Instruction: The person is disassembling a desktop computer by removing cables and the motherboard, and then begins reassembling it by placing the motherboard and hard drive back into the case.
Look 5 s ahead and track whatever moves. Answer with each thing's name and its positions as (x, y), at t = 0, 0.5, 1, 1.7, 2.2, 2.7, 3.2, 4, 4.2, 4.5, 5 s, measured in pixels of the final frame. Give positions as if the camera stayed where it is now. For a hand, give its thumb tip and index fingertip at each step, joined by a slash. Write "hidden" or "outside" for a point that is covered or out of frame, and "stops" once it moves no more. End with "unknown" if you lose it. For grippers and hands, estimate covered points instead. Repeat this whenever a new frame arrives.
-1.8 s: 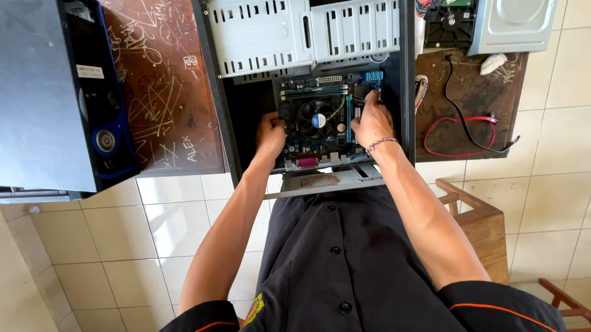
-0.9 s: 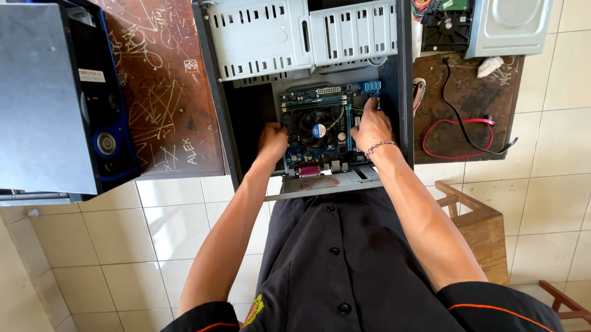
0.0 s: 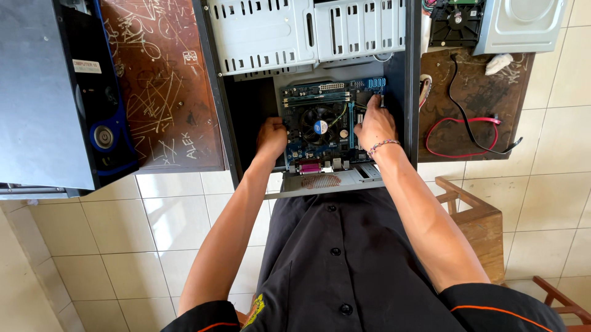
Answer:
right hand: (361, 124)/(379, 98) (360, 124)/(373, 104) (358, 123)/(374, 100) (363, 138)/(366, 113) (360, 119)/(382, 99) (357, 116)/(378, 92) (355, 120)/(378, 90) stops

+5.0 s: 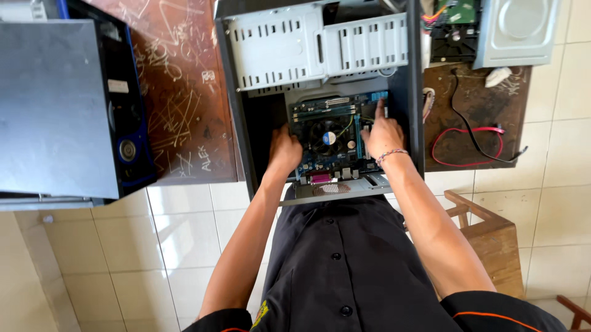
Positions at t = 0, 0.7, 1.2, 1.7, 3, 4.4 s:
left hand: (293, 138)/(290, 127) (340, 147)/(352, 125) (308, 137)/(310, 131) (308, 132)/(310, 128) (294, 127)/(295, 123) (299, 129)/(300, 124)
right hand: (362, 132)/(383, 101) (347, 144)/(330, 145) (390, 144)/(391, 138) (469, 99)/(471, 96) (436, 82)/(440, 81) (436, 93)/(437, 91)

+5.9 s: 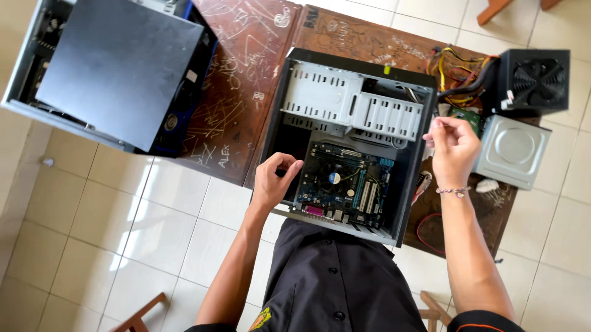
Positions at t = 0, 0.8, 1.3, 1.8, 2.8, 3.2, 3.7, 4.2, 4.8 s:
small screw: hidden hidden hidden hidden (217, 126) (219, 130) (292, 142) (348, 147) (358, 156)
left hand: (301, 163)/(297, 164) (200, 185)/(206, 183) (145, 188)/(155, 184) (164, 174)/(173, 172) (171, 180)/(179, 177) (198, 141)/(199, 131) (286, 143)/(290, 134) (342, 147)/(350, 140) (352, 155)/(360, 157)
right hand: (436, 122)/(437, 122) (242, 105)/(243, 102) (164, 81)/(175, 82) (202, 69)/(202, 92) (217, 130)/(217, 127) (220, 130)/(216, 108) (295, 145)/(300, 112) (350, 152)/(359, 123) (362, 157)/(361, 158)

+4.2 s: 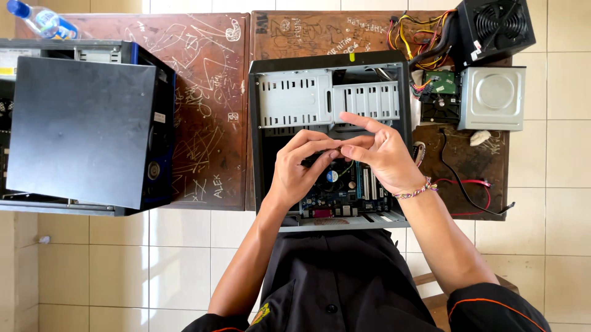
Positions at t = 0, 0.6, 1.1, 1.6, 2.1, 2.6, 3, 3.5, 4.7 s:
small screw: (339, 147) (352, 155) (352, 164) hidden hidden hidden hidden hidden hidden
left hand: (334, 149)/(340, 141) (346, 154)/(355, 155) (347, 162)/(354, 158) (287, 161)/(285, 157) (223, 162)/(220, 163) (220, 159)/(215, 160) (213, 158)/(200, 159) (254, 127)/(249, 122) (343, 158)/(344, 153)
right hand: (343, 151)/(342, 118) (357, 154)/(356, 157) (354, 166)/(369, 156) (316, 168)/(319, 147) (388, 147)/(399, 127) (512, 172)/(523, 164) (495, 181)/(499, 175) (474, 168)/(474, 164) (423, 125)/(426, 123)

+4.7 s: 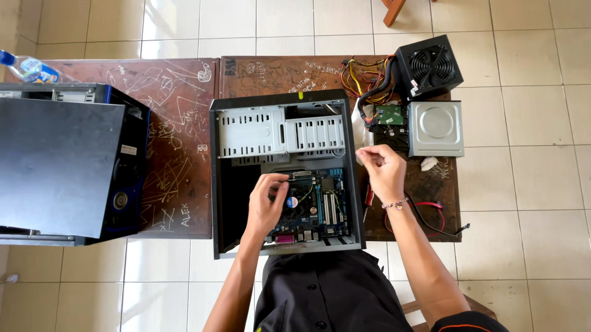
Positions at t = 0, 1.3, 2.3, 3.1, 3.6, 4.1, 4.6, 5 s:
left hand: (286, 184)/(288, 178) (270, 175)/(270, 171) (262, 175)/(257, 177) (267, 174)/(261, 177) (307, 186)/(302, 181) (295, 187)/(289, 176) (284, 178)/(282, 175) (283, 178)/(282, 175)
right hand: (358, 152)/(361, 150) (334, 159)/(331, 155) (340, 161)/(335, 157) (329, 166)/(326, 164) (302, 186)/(302, 178) (387, 161)/(389, 157) (385, 186)/(385, 183) (382, 190)/(383, 186)

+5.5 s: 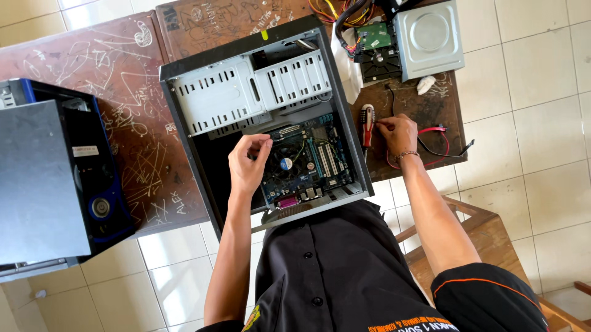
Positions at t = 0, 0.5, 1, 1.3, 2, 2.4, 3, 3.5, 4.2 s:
hard drive with green circuit board: (378, 52) (378, 52) (378, 52) (375, 51) (373, 53) (375, 54) (377, 60) (391, 74) (337, 96)
left hand: (270, 141)/(268, 138) (336, 144)/(337, 139) (399, 143)/(401, 139) (402, 144)/(405, 142) (405, 140)/(403, 142) (406, 140)/(404, 142) (404, 143)/(403, 142) (392, 149)/(394, 146) (301, 119)/(276, 77)
right hand: (377, 126)/(378, 120) (405, 103)/(408, 96) (391, 67)/(396, 51) (379, 66)/(374, 22) (377, 76)/(366, 18) (380, 79)/(362, 13) (382, 74)/(386, 13) (394, 78)/(401, 63) (365, 89)/(364, 69)

